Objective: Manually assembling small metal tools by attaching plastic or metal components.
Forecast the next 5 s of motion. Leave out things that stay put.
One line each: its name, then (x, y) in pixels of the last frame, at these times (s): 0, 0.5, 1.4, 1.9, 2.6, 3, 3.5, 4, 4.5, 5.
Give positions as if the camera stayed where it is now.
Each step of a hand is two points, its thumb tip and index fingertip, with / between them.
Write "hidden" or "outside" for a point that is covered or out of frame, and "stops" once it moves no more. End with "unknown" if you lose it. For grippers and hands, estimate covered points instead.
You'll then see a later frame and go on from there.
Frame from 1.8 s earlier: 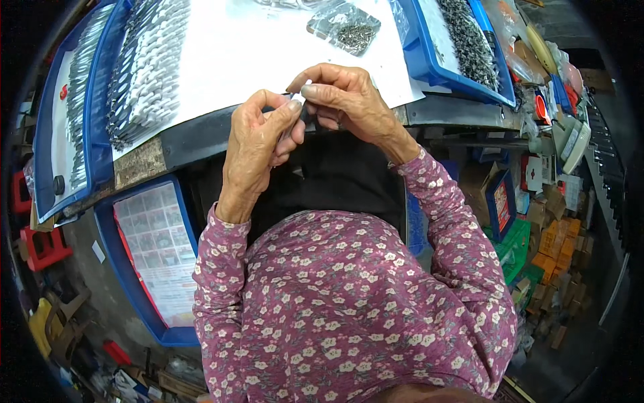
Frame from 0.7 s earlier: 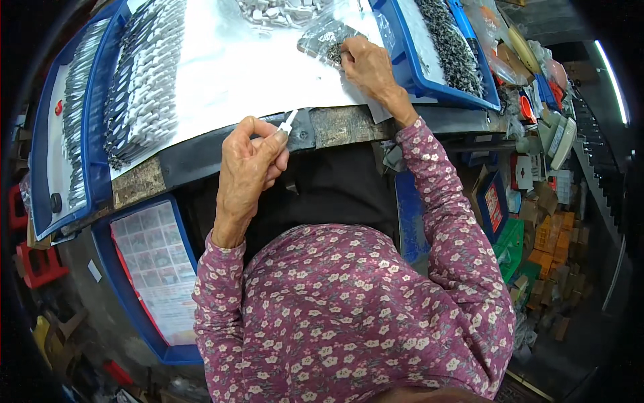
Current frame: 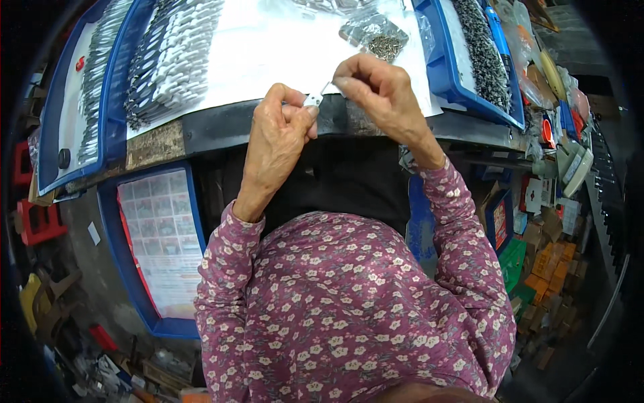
metal drawing compass with white head: (310, 104) (307, 108) (319, 113) (307, 128) (299, 129) (299, 130) (302, 129) (290, 120) (228, 63) outside
left hand: (315, 109)/(306, 110) (313, 111)/(304, 111) (319, 109)/(314, 118) (307, 115)/(306, 122) (297, 115)/(298, 122) (298, 113)/(298, 120) (302, 112)/(304, 121) (286, 105)/(283, 116) (213, 57)/(217, 45) (86, 101)/(84, 98)
right hand: (341, 82)/(342, 81) (329, 101)/(331, 97) (330, 99)/(317, 101) (322, 104)/(313, 107) (315, 103)/(307, 104) (314, 104)/(306, 106) (315, 102)/(314, 104) (301, 104)/(292, 102) (245, 59)/(233, 48) outside

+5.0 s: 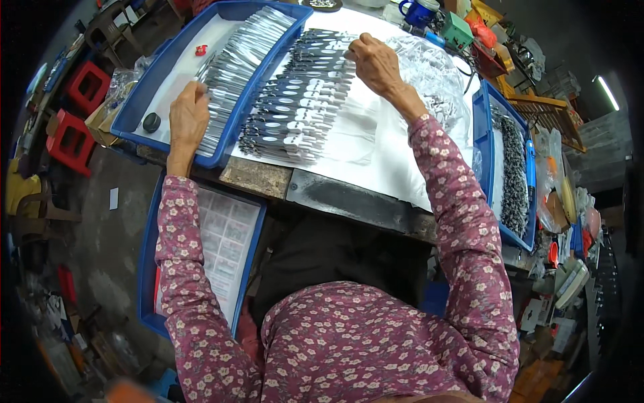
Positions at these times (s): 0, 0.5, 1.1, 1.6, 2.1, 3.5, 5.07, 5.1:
pointed metal compass leg: hidden hidden hidden hidden hidden (314, 113) (382, 221) (383, 221)
left hand: (207, 93)/(205, 87) (203, 97)/(209, 92) (217, 110)/(224, 103) (205, 104)/(209, 93) (193, 95)/(203, 93) (306, 113)/(316, 87) (391, 206)/(389, 198) (391, 206)/(389, 199)
right hand: (348, 54)/(355, 52) (344, 52)/(346, 47) (349, 52)/(349, 49) (407, 96)/(406, 93) (496, 153)/(495, 149) (490, 176)/(490, 181) (394, 220)/(401, 198) (393, 221)/(401, 198)

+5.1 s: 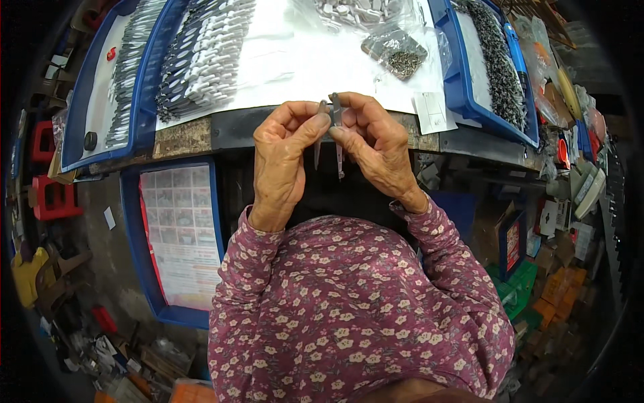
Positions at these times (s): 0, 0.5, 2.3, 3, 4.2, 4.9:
pointed metal compass leg: (319, 136) (329, 145) (325, 153) (352, 115) (335, 120) (317, 116)
metal compass leg with lead holder: (338, 136) (334, 150) (331, 155) (356, 112) (339, 118) (321, 113)
left hand: (322, 115)/(320, 108) (326, 117)/(323, 114) (322, 121)/(322, 125) (357, 121)/(352, 120) (338, 125)/(331, 119) (321, 119)/(312, 113)
right hand: (336, 133)/(337, 102) (333, 140)/(331, 105) (335, 129)/(325, 109) (356, 112)/(352, 104) (380, 4)/(388, 2) (371, 41)/(359, 41)

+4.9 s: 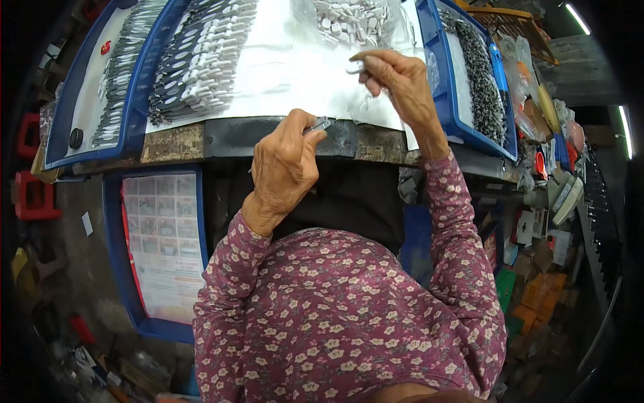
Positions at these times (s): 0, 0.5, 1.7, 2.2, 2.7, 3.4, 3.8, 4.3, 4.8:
pointed metal compass leg: (314, 129) (321, 130) (317, 225) hidden hidden hidden hidden hidden (322, 186)
white plastic compass head: (356, 68) (346, 117) (330, 223) (333, 248) (335, 248) (337, 243) (341, 234) (342, 211) (345, 179)
left hand: (318, 132)/(310, 126) (323, 135)/(317, 130) (322, 228)/(321, 217) (327, 253)/(329, 242) (328, 253)/(330, 245) (328, 248)/(328, 242) (329, 238)/(326, 238) (332, 217)/(330, 211) (337, 186)/(334, 181)
right hand: (370, 59)/(357, 58) (360, 110)/(345, 107) (338, 227)/(332, 217) (340, 254)/(335, 242) (341, 255)/(334, 242) (340, 251)/(335, 239) (343, 240)/(338, 230) (408, 127)/(402, 124) (392, 83)/(394, 79)

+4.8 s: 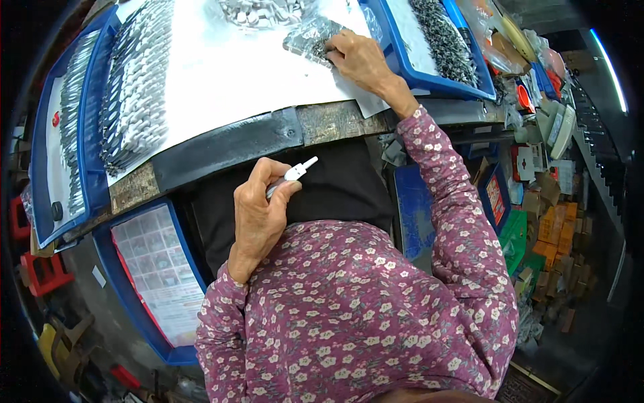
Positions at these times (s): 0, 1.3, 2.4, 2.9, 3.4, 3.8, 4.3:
pointed metal compass leg: (276, 186) hidden hidden hidden hidden hidden (292, 138)
white plastic compass head: (298, 171) (285, 106) (269, 97) (275, 95) (295, 106) (302, 110) (304, 109)
left hand: (291, 182)/(287, 177) (284, 115)/(278, 110) (269, 104)/(263, 100) (270, 107)/(266, 104) (296, 115)/(290, 113) (303, 119)/(296, 118) (301, 110)/(298, 119)
right hand: (331, 52)/(332, 48) (334, 48)/(334, 54) (280, 88)/(280, 80) (284, 85)/(286, 71) (302, 103)/(301, 81) (308, 107)/(301, 92) (313, 95)/(301, 100)

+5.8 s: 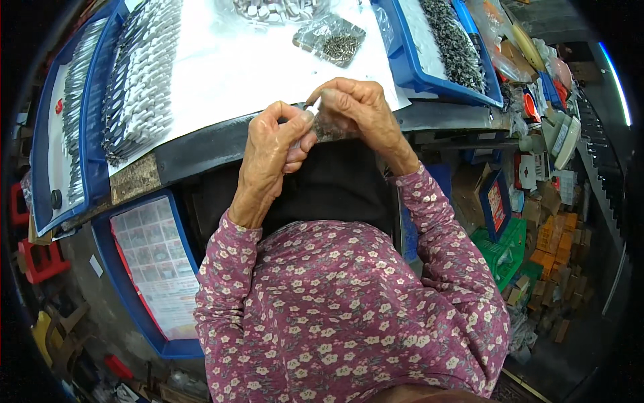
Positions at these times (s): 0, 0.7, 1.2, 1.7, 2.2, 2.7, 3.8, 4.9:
white plastic compass head: (313, 110) (303, 112) (298, 111) (293, 111) (292, 112) (286, 111) (286, 112) (303, 125)
right hand: (329, 91)/(318, 96) (341, 46)/(342, 44) (340, 45)/(342, 45) (344, 45)/(346, 47) (347, 41)/(342, 44) (305, 95)/(302, 92) (299, 106)/(298, 101) (310, 107)/(300, 113)

